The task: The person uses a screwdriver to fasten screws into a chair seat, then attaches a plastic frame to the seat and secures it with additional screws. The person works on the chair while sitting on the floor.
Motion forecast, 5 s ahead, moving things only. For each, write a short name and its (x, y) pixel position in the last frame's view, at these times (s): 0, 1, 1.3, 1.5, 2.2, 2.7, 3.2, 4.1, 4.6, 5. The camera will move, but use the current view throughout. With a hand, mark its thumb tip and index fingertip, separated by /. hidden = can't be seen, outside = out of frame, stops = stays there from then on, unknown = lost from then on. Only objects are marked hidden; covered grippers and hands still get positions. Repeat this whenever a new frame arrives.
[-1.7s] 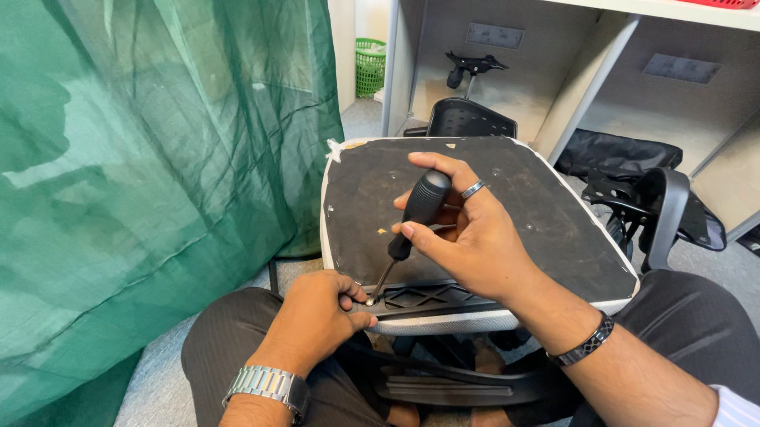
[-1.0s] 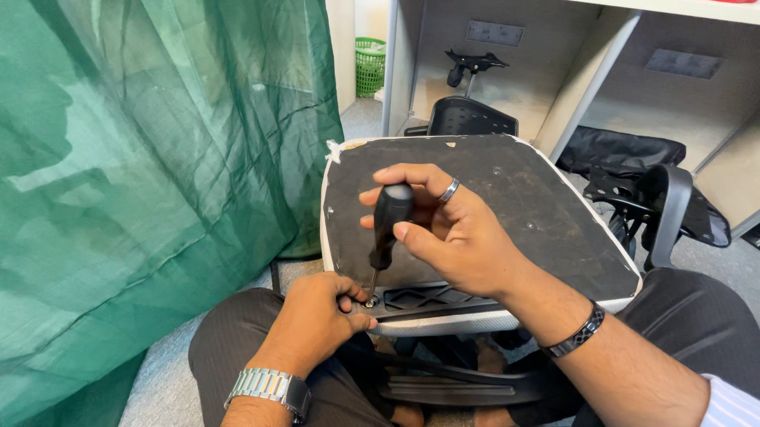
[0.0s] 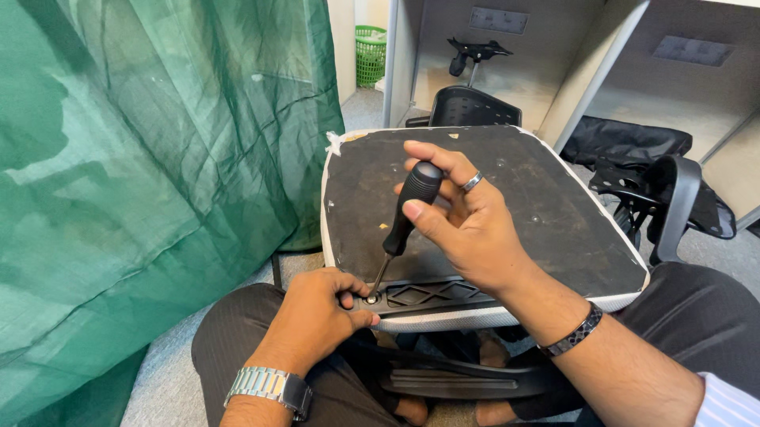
black-handled screwdriver: (401, 229) (408, 226) (402, 228) (400, 232) (403, 233) (428, 232) (450, 259) (433, 240) (423, 235) (416, 233)
left hand: (374, 322)/(362, 291) (373, 324)/(364, 293) (373, 325)/(365, 288) (374, 324)/(370, 283) (372, 322)/(363, 292) (373, 320)/(359, 294) (370, 307)/(368, 289) (367, 308)/(361, 293) (350, 301)/(357, 295) (356, 305)/(360, 294)
right hand: (414, 205)/(408, 146) (421, 203)/(423, 136) (411, 216)/(413, 145) (402, 227)/(412, 154) (409, 225)/(420, 160) (455, 208)/(463, 157) (484, 243)/(478, 228) (465, 226)/(466, 187) (431, 220)/(446, 172) (418, 220)/(433, 172)

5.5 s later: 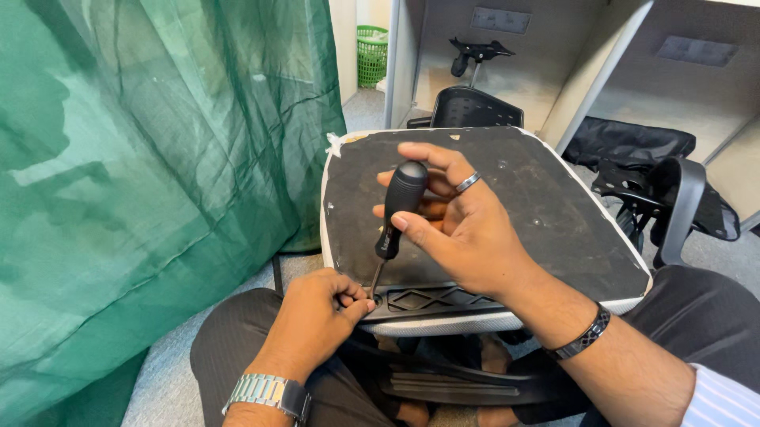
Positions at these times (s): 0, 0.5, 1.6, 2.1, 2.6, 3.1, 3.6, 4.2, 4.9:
black-handled screwdriver: (393, 230) (388, 243) (390, 236) (395, 229) (395, 231) (440, 201) (470, 195) (466, 241) (463, 241)
left hand: (371, 305)/(358, 301) (373, 308)/(365, 296) (370, 305)/(362, 293) (357, 300)/(357, 293) (358, 301)/(360, 288) (367, 299)/(364, 294) (373, 305)/(360, 299) (373, 304)/(368, 290) (374, 303)/(370, 288)
right hand: (400, 222)/(402, 151) (398, 217)/(386, 175) (403, 209)/(392, 167) (416, 203)/(410, 144) (411, 202)/(402, 152) (466, 158)/(471, 112) (521, 150)/(528, 126) (505, 219)/(513, 220) (501, 226)/(505, 220)

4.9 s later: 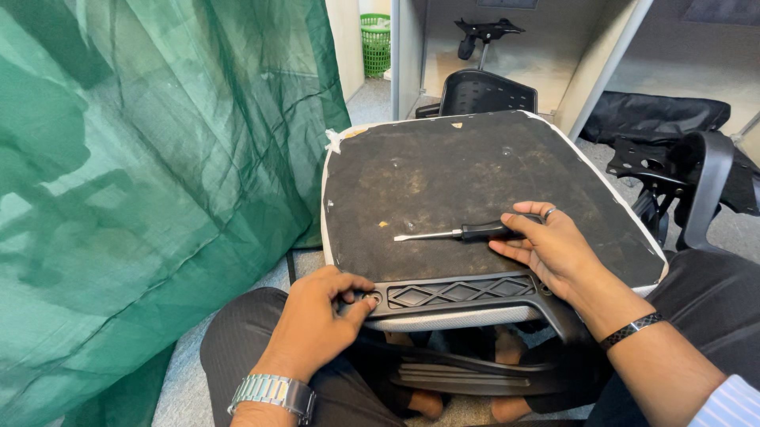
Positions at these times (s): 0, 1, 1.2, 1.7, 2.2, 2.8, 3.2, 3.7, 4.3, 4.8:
left hand: (376, 301)/(372, 285) (378, 301)/(374, 293) (384, 308)/(360, 292) (378, 301)/(361, 298) (381, 309)/(375, 283) (381, 308)/(371, 288) (378, 302)/(371, 294) (385, 306)/(379, 281) (379, 303)/(373, 294) (384, 300)/(357, 297)

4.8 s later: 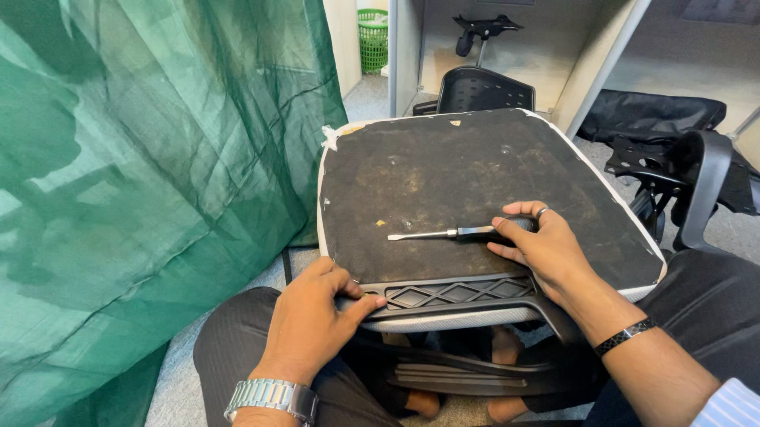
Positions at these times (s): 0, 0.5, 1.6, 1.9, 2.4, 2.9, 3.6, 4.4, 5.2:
black-handled screwdriver: (464, 232) (464, 232) (463, 232) (463, 232) (463, 232) (456, 240) (453, 266) hidden (491, 282)
small silver screw: hidden hidden (365, 298) (366, 298) (375, 286) (436, 240) (603, 249) outside hidden
left hand: (380, 301)/(352, 297) (379, 299)/(371, 289) (381, 309)/(371, 290) (377, 302)/(371, 291) (372, 298)/(361, 259) (433, 250)/(430, 243) (585, 294)/(546, 241) (531, 311)/(544, 296) (507, 319)/(514, 292)
right hand: (500, 222)/(502, 213) (500, 222)/(502, 214) (499, 224)/(501, 215) (498, 223)/(501, 214) (498, 222)/(500, 215) (489, 249)/(495, 222) (613, 239)/(604, 238) outside outside

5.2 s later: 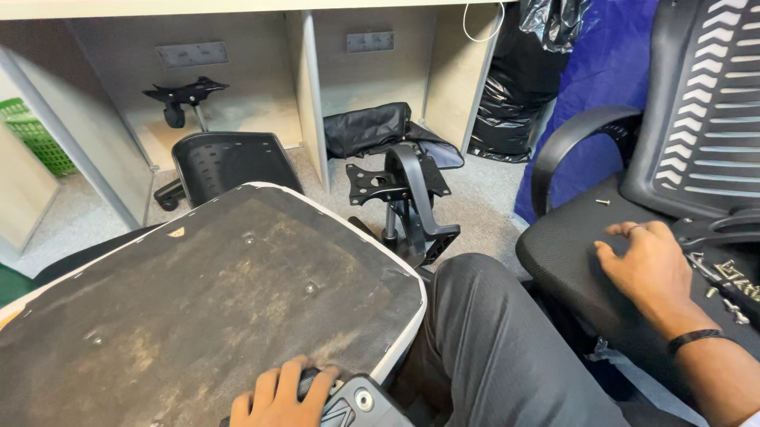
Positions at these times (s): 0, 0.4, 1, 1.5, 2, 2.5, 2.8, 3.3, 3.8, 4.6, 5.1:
black-handled screwdriver: (305, 384) (294, 422) outside outside outside outside outside outside outside (265, 337) (271, 338)
black plastic armrest frame: (359, 408) outside outside outside (363, 229) (434, 150) (386, 127) (374, 158) (377, 182) (386, 199) (388, 199)
left hand: (338, 416)/(333, 376) outside/(318, 388) outside/(157, 403) outside outside/(170, 414) outside/(168, 406) outside/(161, 411) outside/(151, 410) outside/(155, 408) (327, 283)/(324, 257) (329, 295)/(325, 255)
right hand: (598, 246)/(610, 228) outside/(326, 384) outside (399, 405)/(362, 378) (458, 254)/(438, 226) (486, 147)/(494, 138) (426, 114)/(438, 97) (382, 165)/(395, 161) (386, 201)/(402, 190) (388, 218)/(408, 199) (397, 221)/(411, 204)

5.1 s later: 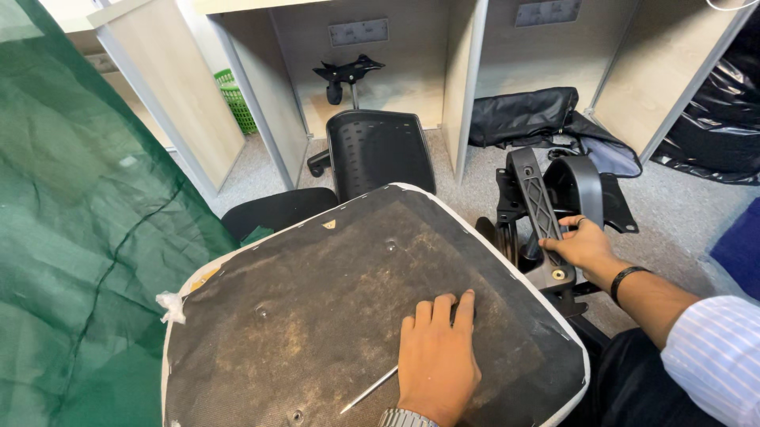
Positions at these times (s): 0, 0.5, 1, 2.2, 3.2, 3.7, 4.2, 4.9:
black-handled screwdriver: (395, 369) (394, 367) (393, 368) (392, 369) (417, 344) outside outside outside
chair seat with white edge: (362, 326) (362, 326) (362, 326) (362, 326) (361, 323) (374, 319) (385, 339) (398, 340)
black plastic armrest frame: (540, 219) (543, 236) stops
black plastic armrest frame: (585, 199) (586, 209) (600, 210) (632, 202) (670, 59) (621, 95) (684, 119) (675, 155)
left hand: (463, 340)/(467, 292) (462, 339)/(465, 291) (463, 338)/(464, 291) (463, 346)/(465, 290) (430, 349)/(403, 318) outside/(416, 397) outside outside
right hand: (542, 244)/(563, 226) (570, 222)/(613, 207) (586, 221)/(609, 228) (667, 160)/(664, 171) outside/(753, 74) outside/(747, 98) outside outside

